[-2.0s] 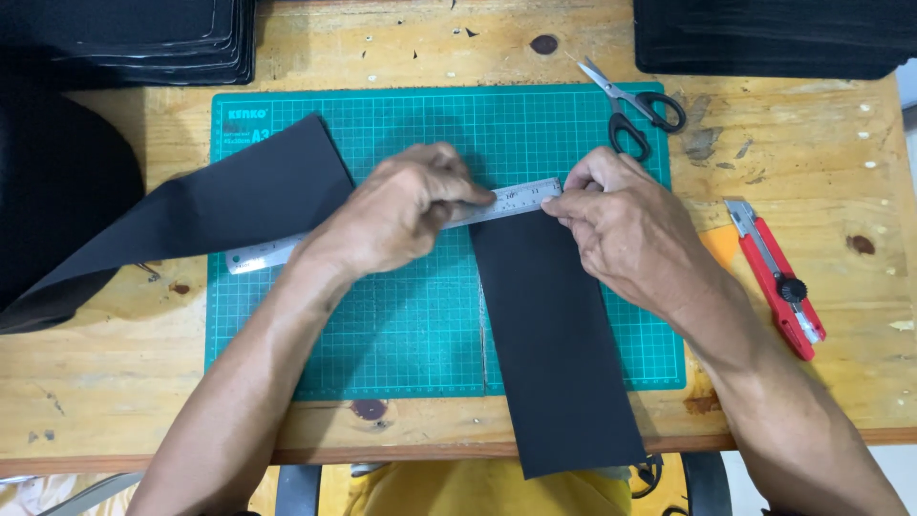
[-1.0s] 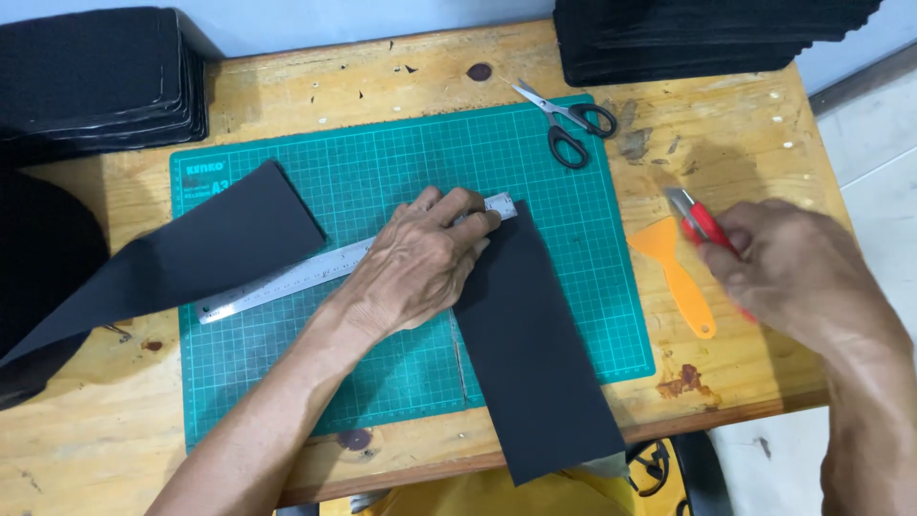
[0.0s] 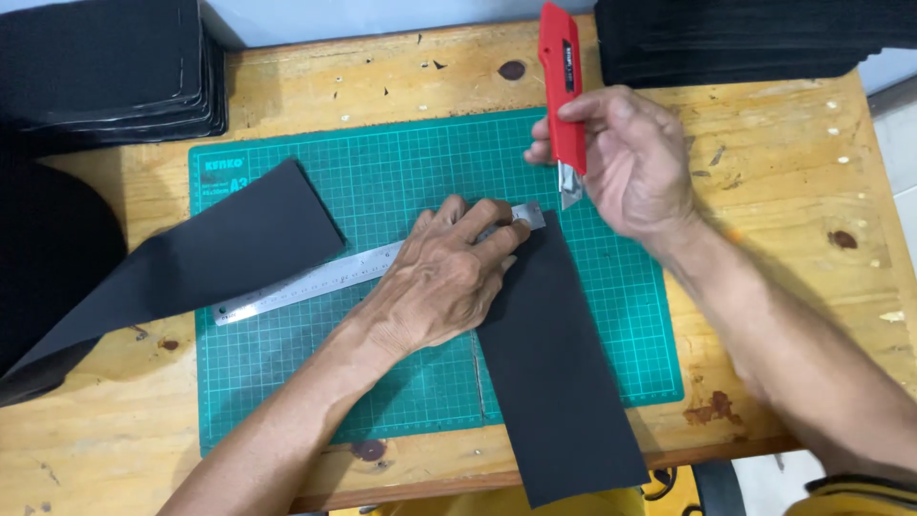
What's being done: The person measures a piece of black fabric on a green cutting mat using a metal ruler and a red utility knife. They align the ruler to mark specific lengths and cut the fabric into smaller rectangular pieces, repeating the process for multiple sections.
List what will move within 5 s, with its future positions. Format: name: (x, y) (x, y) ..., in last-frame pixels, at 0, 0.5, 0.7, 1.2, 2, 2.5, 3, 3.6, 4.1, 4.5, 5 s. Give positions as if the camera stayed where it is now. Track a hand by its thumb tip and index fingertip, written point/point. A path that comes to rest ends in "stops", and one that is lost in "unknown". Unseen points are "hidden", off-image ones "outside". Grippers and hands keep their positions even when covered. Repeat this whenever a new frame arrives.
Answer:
red utility knife: (563, 100) (757, 108) (828, 251) (727, 179) (563, 94) (547, 104) (543, 116) stops
orange plastic scraper: (732, 235) (732, 235) (771, 306) (687, 179) (685, 162) (684, 151) stops
right hand: (608, 105)/(564, 117) (729, 190)/(703, 173) (817, 292)/(783, 260) (727, 221)/(693, 194) (543, 133)/(536, 58) (530, 148)/(515, 70) (525, 168)/(513, 73) stops

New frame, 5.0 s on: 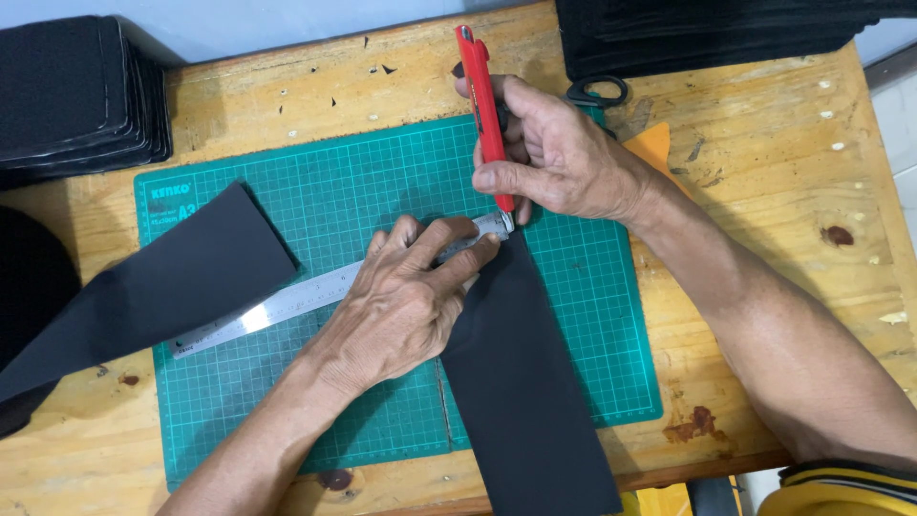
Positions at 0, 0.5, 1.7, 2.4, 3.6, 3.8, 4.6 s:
red utility knife: (487, 123) (488, 121) (492, 108) (493, 122) (493, 122) (490, 121) (477, 107)
right hand: (475, 180)/(453, 79) (477, 193)/(467, 121) (473, 175)/(460, 84) (478, 190)/(476, 128) (478, 190)/(476, 128) (478, 191)/(467, 115) (464, 177)/(465, 120)

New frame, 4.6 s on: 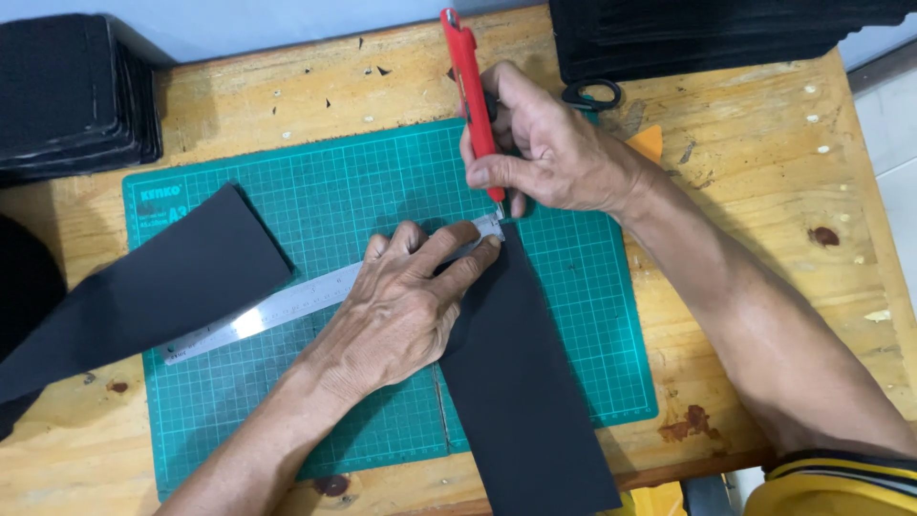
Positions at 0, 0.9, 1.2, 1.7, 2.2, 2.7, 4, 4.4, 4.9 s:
metal ruler: (334, 288) (322, 295) (318, 298) (319, 301) (325, 290) (236, 237) (430, 325) (461, 337) (466, 303)
red utility knife: (474, 109) (523, 142) (538, 151) stops
rectangular black fabric piece: (520, 374) (520, 374) (520, 374) (520, 374) (520, 374) (520, 374) (460, 316) (455, 311) (436, 284)
left hand: (445, 287)/(496, 242) (450, 279)/(492, 244) (456, 286)/(491, 260) (439, 291)/(449, 242) (391, 277)/(386, 269) (222, 175)/(235, 176) (396, 241)/(360, 184) (389, 229)/(362, 206) (369, 205)/(346, 197)
right hand: (461, 179)/(462, 122) (510, 240)/(514, 214) (503, 250)/(500, 240) (523, 250)/(519, 213) (513, 254)/(507, 226) (510, 298)/(534, 256) (415, 368)/(415, 298) (432, 361)/(435, 327) (459, 325)/(452, 290)

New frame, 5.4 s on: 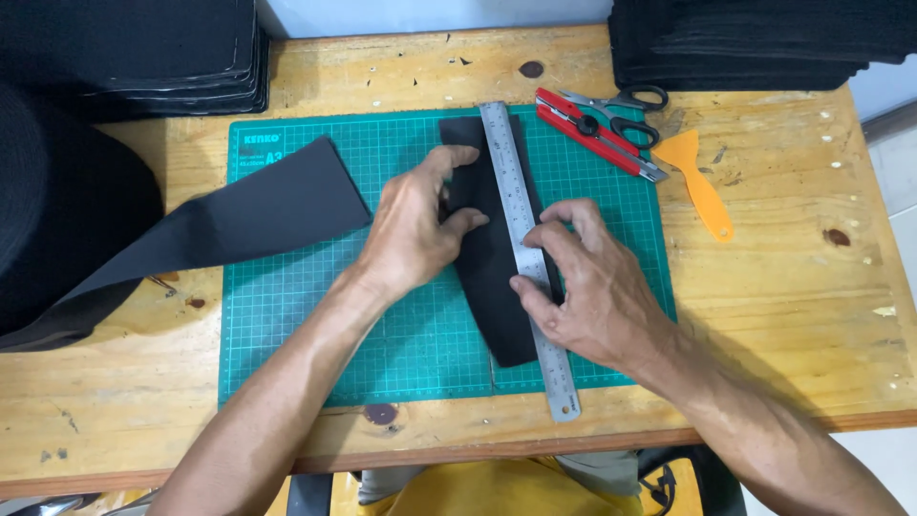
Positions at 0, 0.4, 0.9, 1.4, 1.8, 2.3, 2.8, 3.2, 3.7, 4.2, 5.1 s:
left hand: (478, 221)/(473, 157) (475, 229)/(466, 143) (531, 315)/(513, 193) (535, 341)/(515, 185) (539, 342)/(519, 183) (538, 340)/(515, 181) (533, 327)/(516, 184) (532, 315)/(509, 181) (532, 308)/(511, 184) (531, 309)/(513, 184) (532, 304)/(519, 178)
right hand: (520, 282)/(527, 243) (510, 286)/(518, 248) (559, 300)/(559, 289) (554, 354)/(549, 341) (558, 352)/(554, 346) (547, 350)/(561, 347) (543, 346)/(564, 338) (545, 345)/(546, 341) (545, 297)/(549, 301) (518, 132)/(516, 125) (517, 134)/(502, 133)

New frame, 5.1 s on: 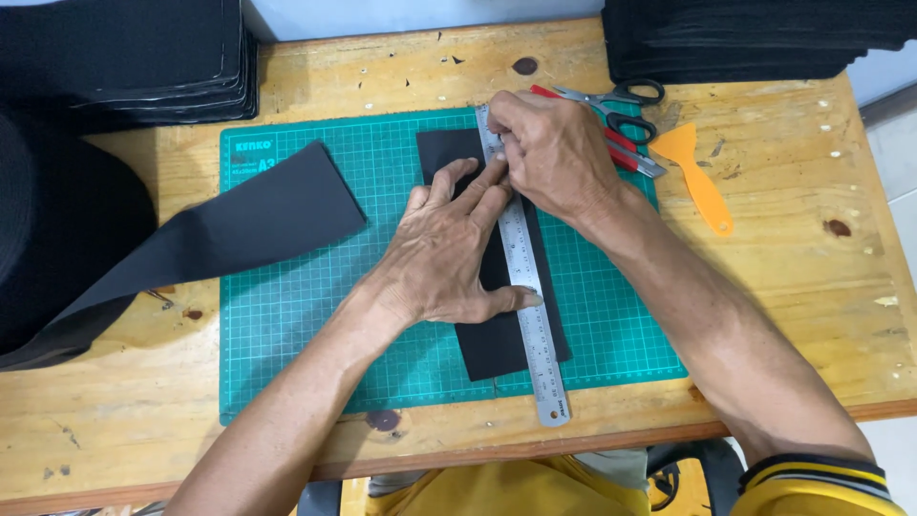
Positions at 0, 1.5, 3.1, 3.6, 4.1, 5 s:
left hand: (534, 302)/(517, 175) (538, 329)/(511, 183) (542, 315)/(511, 188) stops
right hand: (514, 130)/(499, 130) (552, 340)/(564, 346) unknown

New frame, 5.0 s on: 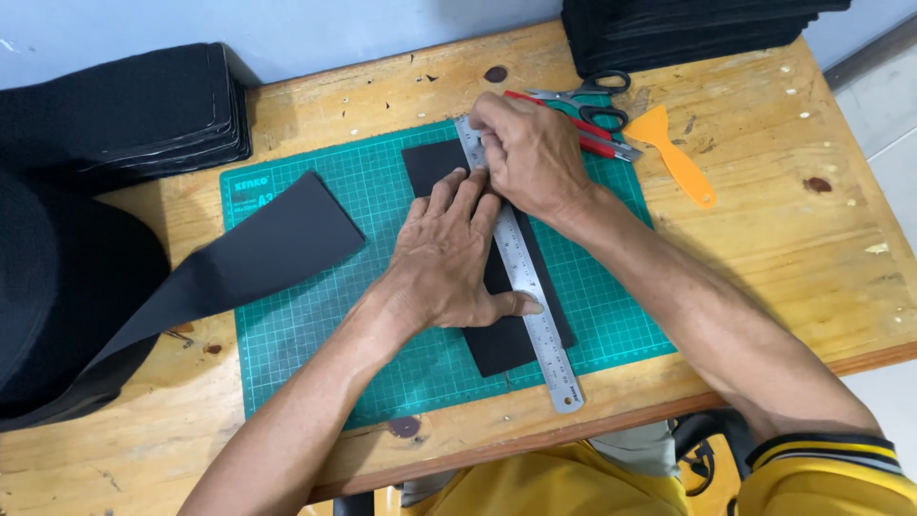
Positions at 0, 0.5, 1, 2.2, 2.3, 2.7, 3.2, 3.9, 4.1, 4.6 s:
red utility knife: (587, 138) (587, 138) (587, 138) (556, 122) (547, 130) (676, 143) (637, 232) (608, 214) (557, 221) (520, 194)
right hand: (491, 136)/(481, 130) (550, 311)/(541, 298) (561, 330)/(561, 335) (544, 146)/(549, 115) (535, 143)/(544, 99) (633, 152)/(661, 126) (635, 255)/(646, 214) (612, 211)/(605, 187) (550, 217)/(556, 145) (514, 198)/(506, 137)

